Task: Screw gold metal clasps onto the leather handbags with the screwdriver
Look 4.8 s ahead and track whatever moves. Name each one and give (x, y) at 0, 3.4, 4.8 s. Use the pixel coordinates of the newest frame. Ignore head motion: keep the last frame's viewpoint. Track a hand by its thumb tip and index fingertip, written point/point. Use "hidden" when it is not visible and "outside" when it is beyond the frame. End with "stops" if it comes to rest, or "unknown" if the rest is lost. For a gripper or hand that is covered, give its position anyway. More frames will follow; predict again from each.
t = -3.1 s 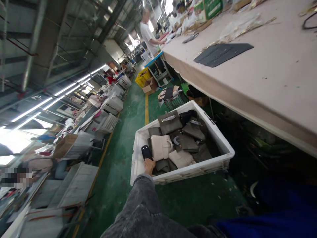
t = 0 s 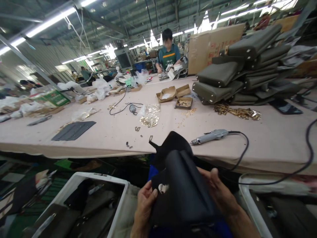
black leather handbag: (182, 188) (180, 181) (173, 209)
left hand: (157, 186)/(155, 179) (173, 173)/(170, 176) (172, 179)/(170, 177)
right hand: (210, 170)/(186, 166) (207, 124)/(210, 121) (172, 176)/(177, 183)

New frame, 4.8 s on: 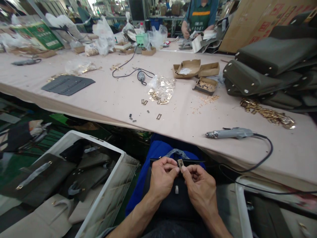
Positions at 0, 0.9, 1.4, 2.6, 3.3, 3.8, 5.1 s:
black leather handbag: (176, 200) (178, 200) (178, 200) (182, 206) (182, 207) (181, 209) (180, 206)
gold metal clasp plate: (181, 164) (182, 167) (180, 167) (185, 173) (184, 173) (185, 173) (182, 177)
left hand: (180, 168)/(176, 165) (181, 169)/(176, 167) (181, 166)/(177, 166) (184, 167)/(183, 173) (188, 168)/(182, 175) (187, 170)/(184, 175) (187, 170)/(182, 178)
right hand: (182, 167)/(184, 173) (182, 170)/(186, 178) (180, 169)/(184, 178) (185, 178)/(187, 190) (185, 178)/(182, 188) (185, 177)/(184, 189) (183, 182)/(184, 181)

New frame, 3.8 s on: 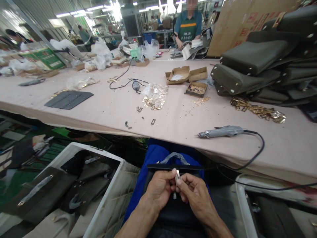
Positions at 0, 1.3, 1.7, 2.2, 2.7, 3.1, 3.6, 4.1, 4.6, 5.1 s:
black leather handbag: (174, 210) (172, 207) (173, 207) (172, 211) (171, 211) (174, 210) (173, 205) (171, 204) (166, 191) (164, 184)
gold metal clasp plate: (178, 175) (175, 178) (174, 177) (175, 177) (174, 179) (173, 169) (169, 162) (167, 162) (161, 159) (160, 158)
left hand: (179, 170)/(177, 177) (178, 171)/(175, 179) (176, 171)/(174, 179) (177, 172)/(171, 178) (178, 171)/(173, 181) (173, 163)/(175, 175) (175, 164)/(177, 170) (172, 165)/(174, 169) (162, 160)/(165, 164) (160, 161)/(164, 164)
right hand: (177, 178)/(178, 190) (175, 183)/(178, 183) (173, 180)/(172, 180) (174, 182)/(173, 180) (174, 184)/(173, 176) (178, 170)/(173, 174) (171, 160)/(175, 169) (166, 155)/(171, 165) (148, 133)/(148, 128) (145, 135)/(144, 126)

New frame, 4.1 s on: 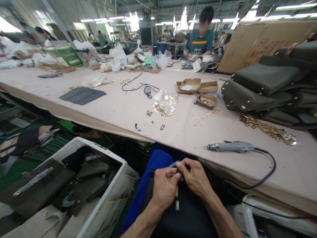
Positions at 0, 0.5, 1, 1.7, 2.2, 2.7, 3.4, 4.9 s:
black leather handbag: (181, 214) (176, 200) (174, 192) (173, 201) (175, 205) (174, 204) (176, 200) (179, 208)
gold metal clasp plate: (177, 169) (171, 166) (169, 164) (172, 165) (172, 167) (173, 166) (175, 163) (177, 169)
rectangular metal clasp frame: (162, 127) (162, 127) (162, 127) (164, 128) (166, 130) (170, 130) (177, 168) (178, 171)
left hand: (183, 174)/(185, 178) (173, 167)/(175, 172) (170, 168)/(173, 171) (173, 169)/(175, 170) (173, 169)/(176, 171) (174, 169)/(177, 171) (178, 164)/(183, 168) (180, 170)/(183, 171)
right hand: (177, 162)/(181, 173) (162, 138)/(161, 132) (155, 139)/(155, 130) (167, 129)/(161, 131) (166, 131)/(165, 129) (170, 130)/(167, 131) (176, 158)/(176, 160) (180, 162)/(176, 164)

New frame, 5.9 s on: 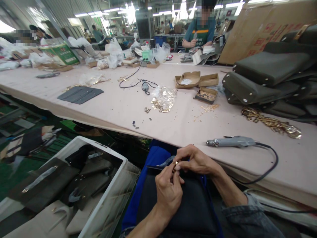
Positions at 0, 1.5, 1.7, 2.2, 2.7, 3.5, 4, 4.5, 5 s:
black leather handbag: (181, 204) (181, 205) (181, 204) (177, 206) (174, 208) stops
left hand: (177, 170)/(181, 166) (182, 167)/(182, 170) (182, 163)/(182, 167) (177, 160)/(179, 164) (175, 164)/(179, 170) (175, 165)/(179, 170) (174, 169)/(179, 170) (174, 171)/(179, 172) (174, 166)/(179, 169)
right hand: (174, 168)/(174, 168) (177, 164)/(175, 167) (178, 160)/(174, 161) (232, 140)/(251, 146) (176, 163)/(170, 158) (173, 165)/(172, 165) (173, 165)/(171, 166) (173, 166)/(172, 167) (174, 165)/(169, 162)

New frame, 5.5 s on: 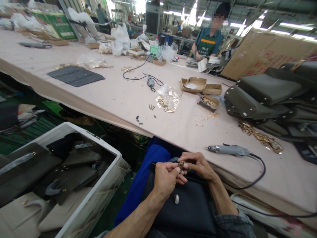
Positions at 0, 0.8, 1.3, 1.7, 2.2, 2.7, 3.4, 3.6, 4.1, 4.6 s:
black leather handbag: (180, 205) (189, 190) (192, 186) (189, 183) (189, 185) (191, 185) (191, 186) (190, 188) stops
right hand: (184, 166)/(180, 163) (230, 140)/(251, 151) (199, 128)/(205, 120) (186, 137)/(194, 128) (194, 136)/(205, 129) (180, 138)/(186, 127) (187, 144)/(196, 135) (193, 140)/(201, 133) (198, 141)/(199, 133) (193, 145)/(194, 135)

